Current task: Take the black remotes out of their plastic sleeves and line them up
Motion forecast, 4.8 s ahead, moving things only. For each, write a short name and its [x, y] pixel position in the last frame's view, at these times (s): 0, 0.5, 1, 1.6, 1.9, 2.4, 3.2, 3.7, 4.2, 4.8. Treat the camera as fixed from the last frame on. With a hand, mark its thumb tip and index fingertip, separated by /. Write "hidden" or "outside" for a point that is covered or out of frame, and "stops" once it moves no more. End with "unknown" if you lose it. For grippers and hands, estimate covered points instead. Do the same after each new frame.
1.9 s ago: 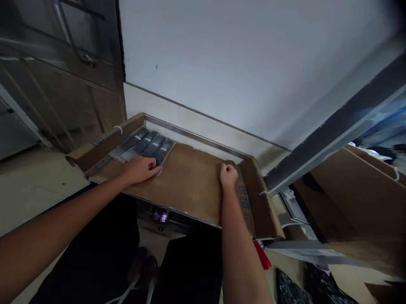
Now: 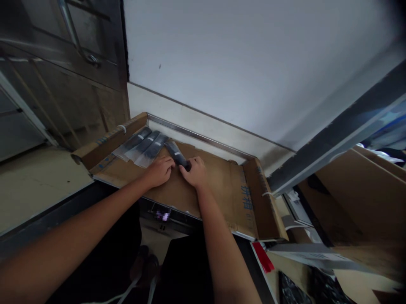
black remote: [180, 158] [182, 156] [181, 159] [188, 160] [195, 166] [195, 166] [210, 162] [215, 164] [210, 166] [212, 167]
translucent plastic sleeve: [180, 158] [182, 157] [184, 162] [188, 159] [200, 152] [197, 150] [175, 167] [167, 168] [171, 170] [177, 172]
left hand: [170, 167]/[175, 169] [170, 166]/[173, 166] [168, 139]/[170, 152] [186, 131]/[183, 145] [201, 133]/[197, 143] [204, 121]/[200, 130] [158, 145]/[160, 150] [149, 147]/[149, 148] [162, 151]/[151, 140] [163, 151]/[162, 138]
right hand: [181, 165]/[187, 162] [185, 165]/[187, 163] [184, 167]/[184, 168] [181, 172]/[186, 169] [184, 168]/[189, 169] [182, 168]/[189, 170] [203, 167]/[209, 165] [207, 167]/[213, 166] [205, 173]/[213, 166] [208, 173]/[217, 165]

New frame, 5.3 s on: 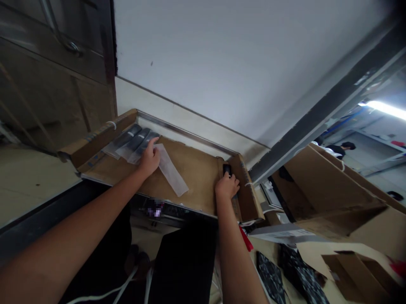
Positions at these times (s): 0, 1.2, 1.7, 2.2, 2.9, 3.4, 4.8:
translucent plastic sleeve: [171, 171] [173, 175] [174, 179] [173, 174] [172, 169] [169, 162] [165, 156]
black remote: [148, 144] [148, 144] [148, 144] [148, 144] [148, 144] [148, 144] [157, 147]
translucent plastic sleeve: [143, 148] [143, 148] [143, 148] [143, 148] [143, 148] [143, 148] [152, 156]
left hand: [158, 150]/[159, 139] [170, 151]/[173, 147] [181, 166]/[176, 151] [187, 178]/[181, 162] [178, 174]/[184, 160] [181, 186]/[182, 172] [160, 151]/[151, 147]
right hand: [226, 178]/[225, 173] [185, 174]/[188, 164] [189, 170]/[192, 166] [191, 169]/[193, 168] [194, 169]/[194, 170] stops

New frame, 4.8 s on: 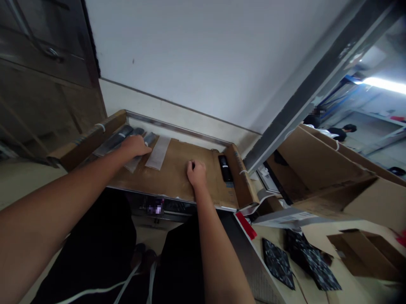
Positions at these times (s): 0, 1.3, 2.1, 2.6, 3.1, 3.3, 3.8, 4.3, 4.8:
black remote: [145, 143] [144, 249] [145, 253] [144, 253] [143, 250] [146, 254] [150, 265] [149, 264] [151, 260]
translucent plastic sleeve: [140, 152] [144, 249] [145, 253] [144, 253] [143, 247] [147, 245] [155, 253] [153, 250] [103, 187]
left hand: [152, 149]/[143, 146] [150, 241]/[151, 250] [138, 217]/[137, 233] [135, 224]/[134, 237] [135, 223]/[133, 237] [143, 239]/[148, 240] [139, 264]/[158, 245] [141, 262]/[152, 251] [98, 142]/[103, 150]
right hand: [190, 163]/[188, 166] [148, 259]/[139, 261] [142, 265]/[141, 258] [142, 262]/[141, 258] [133, 280]/[136, 260] [132, 282]/[141, 255] [130, 283]/[144, 257] [129, 283]/[143, 257] [136, 278]/[147, 260]

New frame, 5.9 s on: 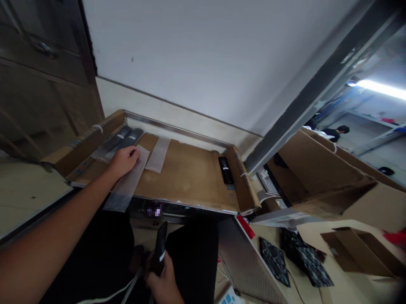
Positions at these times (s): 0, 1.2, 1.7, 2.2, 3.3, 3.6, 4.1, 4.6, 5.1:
black remote: [159, 255] [158, 251] [158, 251] [158, 251] [211, 161] [215, 164] [216, 168] stops
right hand: [140, 273]/[149, 258] [143, 266]/[148, 257] [144, 268]/[150, 253] [144, 268]/[149, 254] [206, 168]/[216, 158] [210, 167]/[220, 161] [213, 171]/[218, 165] [216, 174]/[215, 169] [217, 174]/[216, 168]

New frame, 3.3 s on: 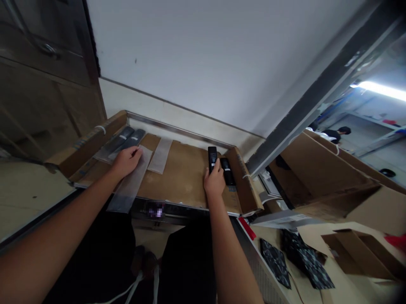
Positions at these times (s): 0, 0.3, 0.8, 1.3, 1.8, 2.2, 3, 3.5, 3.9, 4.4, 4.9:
black remote: [213, 162] [216, 165] [217, 169] [220, 171] stops
translucent plastic sleeve: [131, 180] [130, 180] [131, 181] [130, 181] [130, 181] [131, 179] [135, 176] [137, 177] [140, 177] [144, 175] [182, 172]
left hand: [142, 151]/[142, 155] [142, 152]/[142, 156] [142, 151]/[142, 156] [142, 151]/[142, 157] [142, 151]/[142, 157] [141, 150]/[141, 155] [137, 154]/[140, 146] [138, 153]/[139, 143] unknown
right hand: [208, 169]/[218, 160] [212, 169]/[222, 162] [215, 173]/[220, 166] [218, 175]/[217, 170] [219, 176]/[217, 170] [209, 171]/[208, 166] [207, 171]/[205, 172] stops

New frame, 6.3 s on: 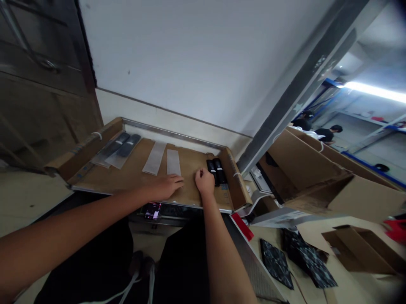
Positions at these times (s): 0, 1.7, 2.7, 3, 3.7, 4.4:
translucent plastic sleeve: [174, 168] [167, 159] [167, 159] [167, 159] [167, 159] hidden
black remote in plastic sleeve: [126, 149] [137, 148] [137, 150] [134, 155] [143, 166] [166, 165]
left hand: [176, 188]/[185, 187] [145, 154]/[133, 151] [143, 153]/[143, 151] [148, 162]/[146, 159] [130, 147]/[137, 154] [164, 137]/[158, 149]
right hand: [199, 172]/[198, 174] [199, 172]/[198, 174] [196, 169]/[197, 175] [179, 172]/[177, 176] [155, 177]/[157, 179] [153, 181]/[158, 178]

